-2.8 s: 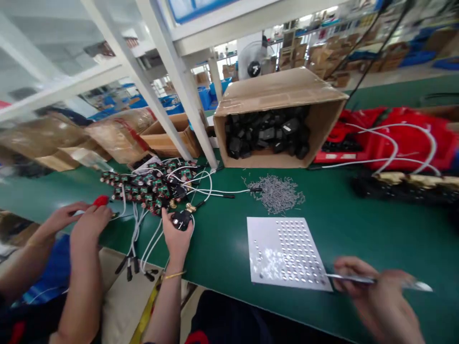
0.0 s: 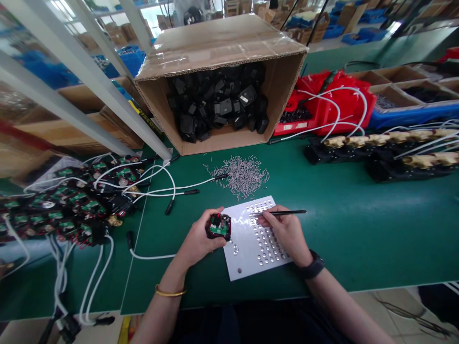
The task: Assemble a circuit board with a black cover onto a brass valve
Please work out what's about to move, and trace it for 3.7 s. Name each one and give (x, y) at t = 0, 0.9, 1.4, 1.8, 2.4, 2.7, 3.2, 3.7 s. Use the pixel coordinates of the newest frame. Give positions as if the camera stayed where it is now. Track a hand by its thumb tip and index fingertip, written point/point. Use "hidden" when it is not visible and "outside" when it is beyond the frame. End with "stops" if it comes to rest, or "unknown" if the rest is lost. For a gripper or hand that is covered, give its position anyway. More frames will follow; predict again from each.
circuit board valve assembly with white cable: (219, 226) (215, 222) (214, 225) (222, 217) (228, 216) stops
black tweezers: (281, 213) (281, 214) (281, 212) (285, 215) (265, 215) (264, 213) (261, 212) (259, 210)
small round silver sticker: hidden hidden hidden (249, 211) (227, 221) (226, 221) (223, 222) (221, 221)
left hand: (228, 240)/(222, 213) (227, 236)/(215, 210) (223, 239)/(210, 214) (232, 233)/(213, 206) (238, 231)/(214, 201) (238, 230)/(216, 202) (238, 230)/(216, 203) (237, 229)/(213, 202)
right hand: (264, 212)/(264, 215) (264, 212)/(264, 216) (263, 212)/(264, 215) (272, 213)/(273, 212) (253, 214)/(253, 214) (249, 214)/(251, 215) (246, 214)/(248, 214) (243, 211)/(246, 212)

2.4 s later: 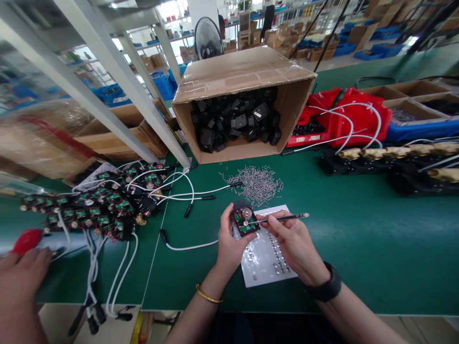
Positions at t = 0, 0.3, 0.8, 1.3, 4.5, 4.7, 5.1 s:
circuit board valve assembly with white cable: (245, 220) (245, 220) (245, 221) (244, 220) (243, 231) (243, 228) (248, 230)
black tweezers: (281, 219) (280, 217) (278, 215) (276, 214) (263, 234) (264, 229) (268, 220)
left hand: (255, 235)/(232, 206) (254, 234)/(233, 206) (255, 234)/(234, 208) (254, 233)/(230, 206) (234, 224)/(234, 220) (235, 229)/(236, 218) (240, 225)/(241, 218)
right hand: (270, 217)/(270, 218) (266, 216)/(268, 218) (263, 216)/(264, 218) (261, 214)/(263, 216) (253, 234)/(247, 231) unknown

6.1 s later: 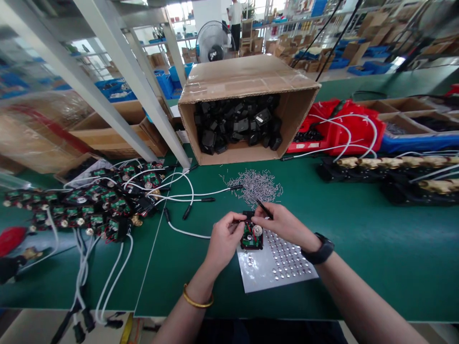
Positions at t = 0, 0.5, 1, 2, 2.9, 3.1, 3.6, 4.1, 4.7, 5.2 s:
black tweezers: (265, 210) (268, 218) (265, 222) (266, 217) (259, 206) (246, 208) (236, 209) (239, 206) (265, 202) (292, 185)
left hand: (245, 224)/(247, 220) (240, 219)/(240, 215) (238, 225)/(240, 218) (243, 243)/(235, 217) (243, 240)/(232, 212) (244, 241)/(233, 212) (243, 244)/(242, 224) (242, 243)/(240, 224) (242, 239)/(239, 217) unknown
right hand: (254, 218)/(257, 221) (257, 219)/(255, 227) (256, 223)/(246, 217) (256, 219)/(246, 208) (254, 213)/(251, 218) (247, 214)/(249, 219) (239, 215)/(248, 215) (245, 212)/(248, 215) (262, 208)/(261, 208) (259, 136)/(264, 133)

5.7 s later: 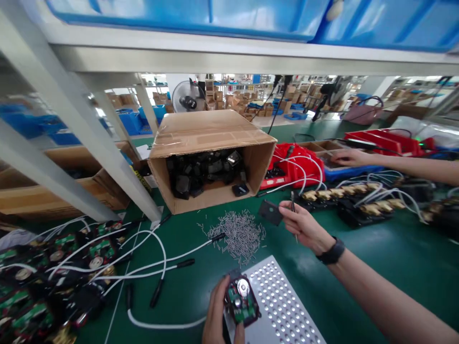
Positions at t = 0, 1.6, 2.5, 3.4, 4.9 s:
circuit board valve assembly with white cable: hidden (255, 318) (280, 341) (255, 318) (257, 322)
black plastic cover: (270, 212) (305, 255) (299, 329) (261, 307) (266, 324)
right hand: (278, 209)/(280, 209) (302, 257)/(298, 246) (298, 321)/(277, 304) (269, 329)/(259, 304) outside/(252, 298)

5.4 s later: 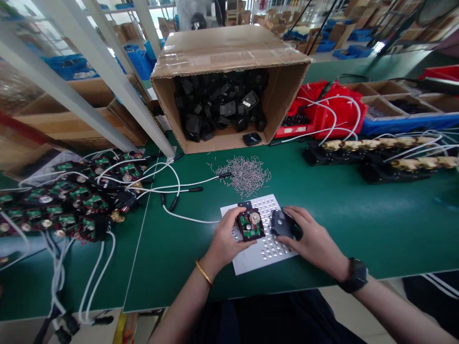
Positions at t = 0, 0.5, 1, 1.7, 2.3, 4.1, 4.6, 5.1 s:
circuit board valve assembly with white cable: (250, 223) (252, 224) (252, 223) (251, 223) (247, 218) (246, 214) (249, 219) (246, 215)
black tweezers: hidden (299, 217) (287, 213) (285, 209) (347, 193) (274, 219) (272, 220) hidden
black plastic cover: (282, 224) (283, 220) (283, 220) (283, 220) (283, 220) (251, 219) (252, 219) (248, 216)
left hand: (257, 242)/(245, 211) (258, 242)/(247, 211) (258, 241)/(247, 210) (257, 241)/(245, 210) (254, 235)/(238, 204) (250, 231)/(238, 201) (245, 205)/(250, 205) (255, 235)/(244, 199)
right hand: (287, 230)/(287, 216) (287, 219)/(286, 217) (271, 217)/(273, 217) (268, 214)/(272, 215) (318, 197)/(309, 199) (257, 228)/(252, 216) (253, 229)/(251, 218) unknown

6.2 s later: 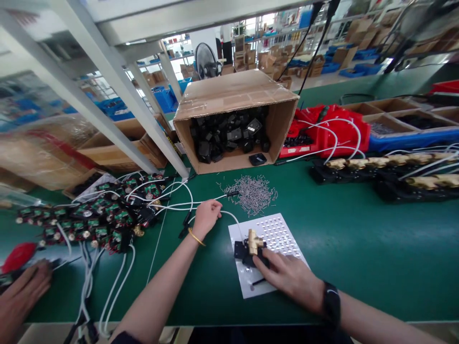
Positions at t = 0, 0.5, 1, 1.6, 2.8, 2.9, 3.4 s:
black tweezers: (259, 282) (272, 198) (288, 197) (280, 227) (270, 249) (271, 248) (275, 193)
left hand: (220, 205)/(222, 209) (228, 198)/(227, 202) (230, 232)/(228, 229) (241, 238)/(243, 240) (218, 191)/(213, 194) (219, 191)/(216, 194) (207, 219)/(205, 214)
right hand: (275, 266)/(255, 260) (274, 206)/(274, 206) (283, 203)/(284, 205) (270, 233)/(268, 232) (275, 248)/(260, 243) (277, 252)/(261, 245) (274, 197)/(275, 198)

